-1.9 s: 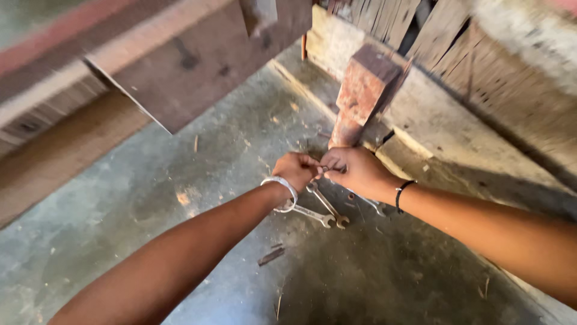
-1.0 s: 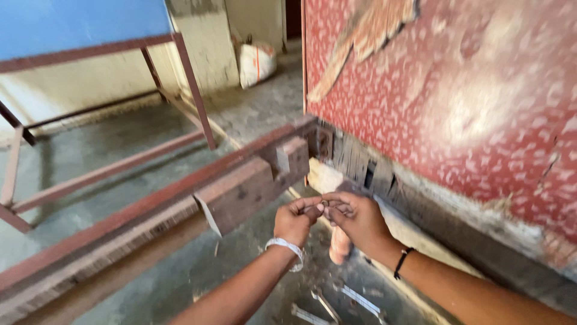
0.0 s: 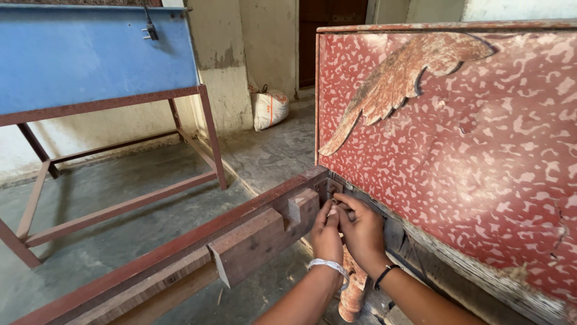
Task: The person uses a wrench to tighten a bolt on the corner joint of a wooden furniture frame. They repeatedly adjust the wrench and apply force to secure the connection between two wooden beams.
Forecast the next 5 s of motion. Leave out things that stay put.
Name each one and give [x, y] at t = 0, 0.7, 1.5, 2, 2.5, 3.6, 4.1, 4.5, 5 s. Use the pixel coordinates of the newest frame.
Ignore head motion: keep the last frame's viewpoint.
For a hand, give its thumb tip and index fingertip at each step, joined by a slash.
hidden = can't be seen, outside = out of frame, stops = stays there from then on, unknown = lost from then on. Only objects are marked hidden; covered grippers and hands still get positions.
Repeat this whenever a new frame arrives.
left hand: [332, 211]/[331, 202] [333, 210]/[324, 199] [333, 220]/[334, 205] [327, 196]/[322, 187] [326, 198]/[316, 196] [330, 192]/[319, 188] [332, 191]/[318, 191] [330, 195]/[320, 190] [326, 188]/[322, 186]
right hand: [339, 210]/[337, 197] [333, 202]/[326, 201] [337, 202]/[334, 197] [335, 199]/[331, 197] [333, 196]/[328, 194] [338, 204]/[331, 196] [345, 203]/[336, 200] stops

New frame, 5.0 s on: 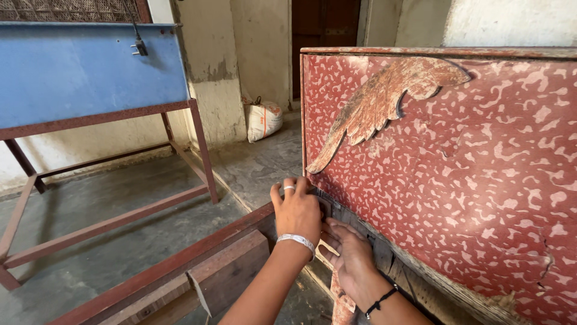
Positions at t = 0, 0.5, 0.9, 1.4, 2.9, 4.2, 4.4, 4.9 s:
left hand: [315, 207]/[311, 204] [320, 209]/[309, 204] [319, 217]/[315, 207] [316, 208]/[321, 206] [319, 200]/[307, 196] [343, 293]/[349, 271] outside/[338, 298] outside
right hand: [334, 226]/[328, 221] [335, 227]/[329, 222] [336, 231]/[331, 225] [336, 231]/[332, 226] [337, 230]/[334, 225] [313, 308]/[313, 306] outside/[317, 318] outside

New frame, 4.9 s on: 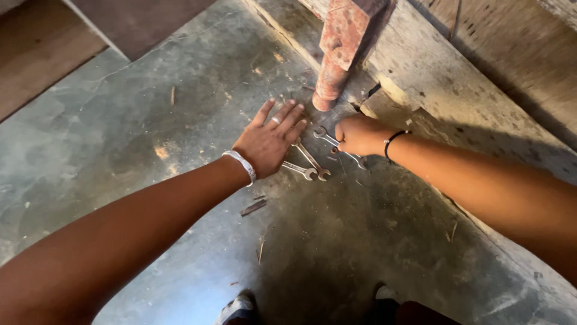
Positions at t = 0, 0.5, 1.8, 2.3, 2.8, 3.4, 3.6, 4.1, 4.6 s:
silver open-ended wrench: [340, 147] [334, 142] [326, 130] [322, 129] [324, 152] [316, 145] [310, 144] [308, 143] [302, 136]
left hand: [283, 146]/[303, 119] [289, 151]/[310, 123] [293, 168]/[320, 129] [285, 175]/[312, 127] [289, 179]/[303, 121] [274, 184]/[291, 125] [272, 193]/[282, 133] [266, 194]/[274, 132] [264, 184]/[262, 120]
right hand: [341, 148]/[345, 143] [344, 156]/[349, 145] [324, 138]/[328, 130] [316, 136]/[324, 129] [320, 162]/[323, 144] [311, 160]/[318, 152] [307, 161]/[319, 150] [305, 163]/[318, 152] [302, 157]/[313, 147]

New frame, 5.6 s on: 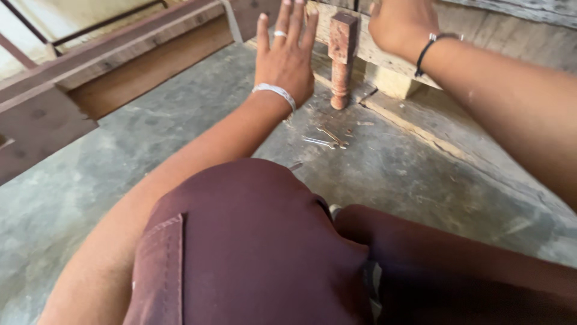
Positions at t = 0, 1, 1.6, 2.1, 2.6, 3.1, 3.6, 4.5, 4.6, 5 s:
left hand: [300, 65]/[311, 10] [294, 47]/outside [299, 39]/[323, 6] [305, 21]/outside outside outside outside [332, 3]/outside [332, 10]/outside [332, 3]/outside
right hand: [373, 8]/[381, 11] outside outside outside outside outside outside outside outside outside

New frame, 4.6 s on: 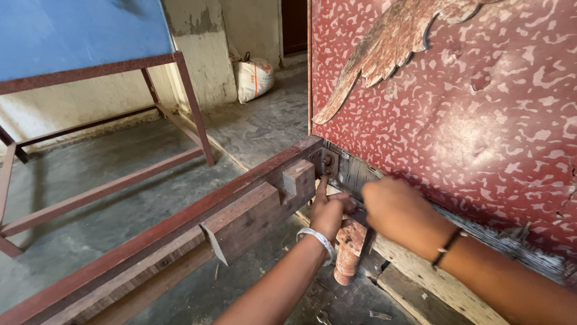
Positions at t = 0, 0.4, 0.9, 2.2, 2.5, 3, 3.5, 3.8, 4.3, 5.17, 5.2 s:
silver open-ended wrench: [353, 193] [346, 161] [341, 159] [343, 159] [341, 164] [345, 162] [342, 161] [346, 189] [348, 166] [353, 162] [354, 161]
left hand: [345, 205]/[322, 175] [346, 199]/[323, 168] [345, 200]/[322, 168] [348, 198]/[322, 165] [350, 198]/[320, 170] [353, 195]/[322, 165] [355, 197]/[321, 171] [345, 203]/[319, 175] [351, 193]/[323, 160] [354, 175]/[321, 160] [353, 172]/[321, 156]
right hand: [375, 212]/[377, 206] [362, 165]/[363, 168] [355, 156]/[355, 160] [357, 160]/[359, 161] [356, 170]/[361, 175] [357, 168]/[368, 172] [352, 162]/[362, 164] [361, 205]/[366, 204] [360, 176]/[370, 182] [364, 167]/[375, 176] [364, 167]/[375, 176]

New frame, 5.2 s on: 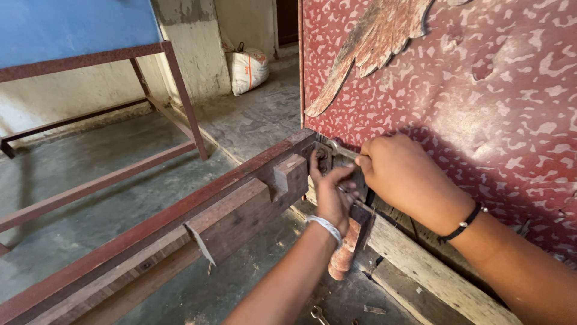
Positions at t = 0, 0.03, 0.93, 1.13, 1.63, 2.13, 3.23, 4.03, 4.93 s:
silver open-ended wrench: [348, 153] [349, 153] [348, 153] [349, 154] [347, 154] [346, 156] [334, 152] [343, 168] [333, 152]
left hand: [350, 167]/[316, 151] [349, 164]/[316, 148] [356, 169]/[329, 160] [355, 166]/[328, 158] [357, 164]/[326, 157] [351, 169]/[321, 157] [314, 170]/[305, 136] [301, 177]/[304, 128] [300, 177]/[304, 129]
right hand: [359, 159]/[371, 168] [359, 159]/[371, 168] [361, 159]/[370, 166] [361, 161]/[370, 168] [359, 162]/[370, 169] [359, 161]/[369, 170] [341, 151]/[349, 153] [367, 188]/[369, 191] [346, 145]/[353, 149]

